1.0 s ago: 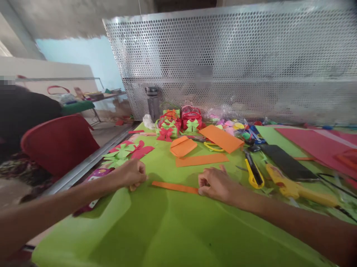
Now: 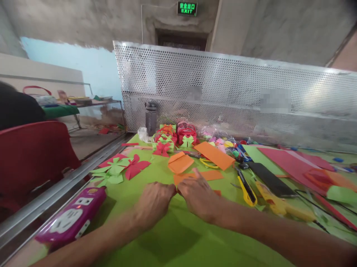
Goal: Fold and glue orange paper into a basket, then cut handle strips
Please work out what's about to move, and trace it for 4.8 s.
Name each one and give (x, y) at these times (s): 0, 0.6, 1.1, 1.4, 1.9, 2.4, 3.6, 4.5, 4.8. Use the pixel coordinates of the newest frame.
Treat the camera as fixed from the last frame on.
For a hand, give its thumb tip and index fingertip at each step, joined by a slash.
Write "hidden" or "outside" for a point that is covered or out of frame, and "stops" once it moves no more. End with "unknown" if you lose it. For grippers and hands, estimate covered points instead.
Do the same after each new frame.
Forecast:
narrow folded orange paper strip: (187, 191) (183, 184) (160, 186) (170, 185) (186, 183) (190, 184) (183, 192) (205, 192) (205, 194)
left hand: (163, 196)/(170, 200) (163, 186)/(161, 198) (161, 188)/(167, 193) (162, 198)/(171, 200) (162, 186)/(164, 198) (176, 177)/(176, 188) (176, 190)/(175, 200) (178, 193)/(171, 209) (175, 197)/(174, 208)
right hand: (188, 191)/(182, 198) (203, 175)/(204, 184) (202, 181)/(195, 189) (187, 194)/(183, 197) (206, 184)/(210, 196) (206, 191)/(211, 204) (193, 191)/(202, 198) (186, 195)/(185, 200) (183, 195)/(187, 202)

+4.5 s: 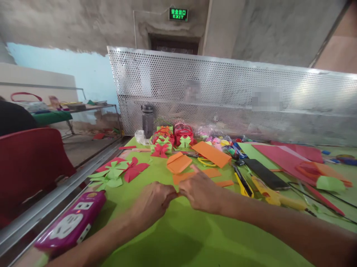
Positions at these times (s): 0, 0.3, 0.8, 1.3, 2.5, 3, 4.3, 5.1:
narrow folded orange paper strip: (204, 188) (204, 190) hidden hidden (188, 170) (174, 160) (183, 153) (161, 152)
left hand: (177, 192)/(171, 208) (175, 195)/(174, 206) (176, 192)/(184, 184) (175, 189)/(174, 201) (182, 186)/(176, 193) (171, 171)/(170, 179) (171, 174)/(166, 182) (155, 168)/(154, 171)
right hand: (186, 193)/(185, 198) (183, 193)/(187, 199) (183, 191)/(184, 200) (179, 191)/(184, 200) (188, 173)/(185, 183) (167, 156)/(163, 164) (182, 143)/(182, 154) (183, 147)/(183, 145)

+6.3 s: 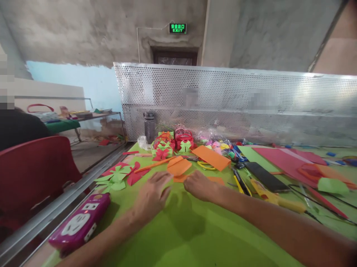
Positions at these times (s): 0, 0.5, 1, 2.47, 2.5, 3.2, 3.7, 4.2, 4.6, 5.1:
wide orange paper strip: (199, 179) (199, 183) (203, 178) (185, 215) (185, 215) (185, 210) (184, 211) stops
left hand: (168, 183)/(172, 174) (174, 197)/(181, 189) (175, 199)/(178, 198) (184, 222)/(179, 235) (184, 221)/(179, 234) (179, 216)/(173, 229) (177, 214)/(173, 228) (175, 215)/(172, 229) (175, 212)/(172, 228) (172, 214)/(173, 231)
right hand: (189, 194)/(186, 187) (193, 190)/(191, 194) (196, 185)/(196, 183) (208, 227)/(209, 232) (208, 226)/(210, 232) (214, 222)/(219, 233) (215, 220)/(218, 232) (215, 220)/(219, 233) stops

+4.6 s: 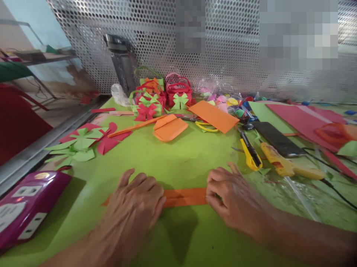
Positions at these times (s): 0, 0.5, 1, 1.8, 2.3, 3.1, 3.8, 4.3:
wide orange paper strip: (167, 198) (168, 197) (165, 196) (166, 197) (162, 197) (157, 198) (162, 198) (162, 197)
left hand: (161, 190)/(157, 206) (156, 192)/(158, 209) (167, 201)/(182, 201) (167, 200)/(163, 211) (162, 200)/(162, 211) (159, 200)/(159, 212) (154, 199)/(163, 209) (159, 198)/(162, 199)
right hand: (211, 193)/(215, 207) (212, 195)/(216, 206) (214, 209)/(201, 203) (211, 211)/(198, 206) (236, 214)/(217, 207) (191, 212)/(172, 206) (255, 200)/(224, 198) (178, 202)/(178, 200)

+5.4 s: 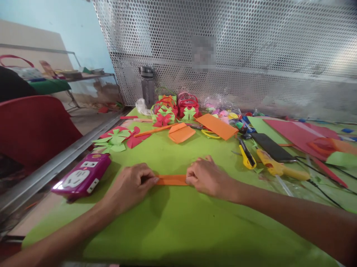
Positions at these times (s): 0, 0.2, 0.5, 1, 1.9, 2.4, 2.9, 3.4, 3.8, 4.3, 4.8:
wide orange paper strip: (166, 180) (166, 180) (165, 181) (164, 181) (170, 180) (170, 180) (169, 181) (175, 180) stops
left hand: (157, 176)/(152, 186) (155, 178)/(150, 187) (152, 177)/(150, 186) (152, 177)/(147, 187) (150, 182)/(181, 180) (152, 187)/(181, 185) (122, 183)/(150, 187) (173, 203)/(179, 188) (179, 213)/(184, 190) (182, 224)/(187, 191) (183, 225)/(189, 189)
right hand: (189, 179)/(195, 188) (190, 179)/(195, 187) (189, 180)/(194, 188) (189, 180)/(194, 188) (188, 182)/(191, 181) (189, 181)/(192, 182) (189, 181)/(192, 182) (189, 181)/(191, 182) (199, 178)/(190, 177) (200, 183)/(188, 185) (207, 185)/(196, 185)

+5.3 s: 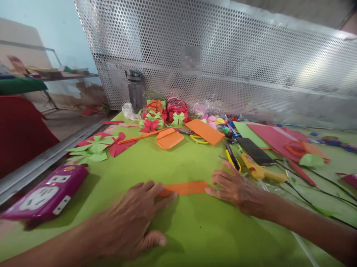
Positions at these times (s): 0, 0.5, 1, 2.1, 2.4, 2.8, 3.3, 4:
wide orange paper strip: (168, 190) (168, 190) (159, 192) (174, 189) stops
left hand: (169, 246)/(176, 198) (176, 251)/(179, 201) (134, 245)/(144, 202) (169, 196)/(168, 200) (167, 196)/(167, 203) (161, 186)/(159, 199) (162, 188)/(153, 200) (159, 181)/(154, 195)
right hand: (224, 190)/(206, 191) (191, 191)/(191, 196) (193, 192)/(194, 197) (194, 195)/(191, 197) (189, 198)/(193, 198) (193, 187)/(195, 193) (199, 184)/(202, 191) (199, 184)/(202, 191)

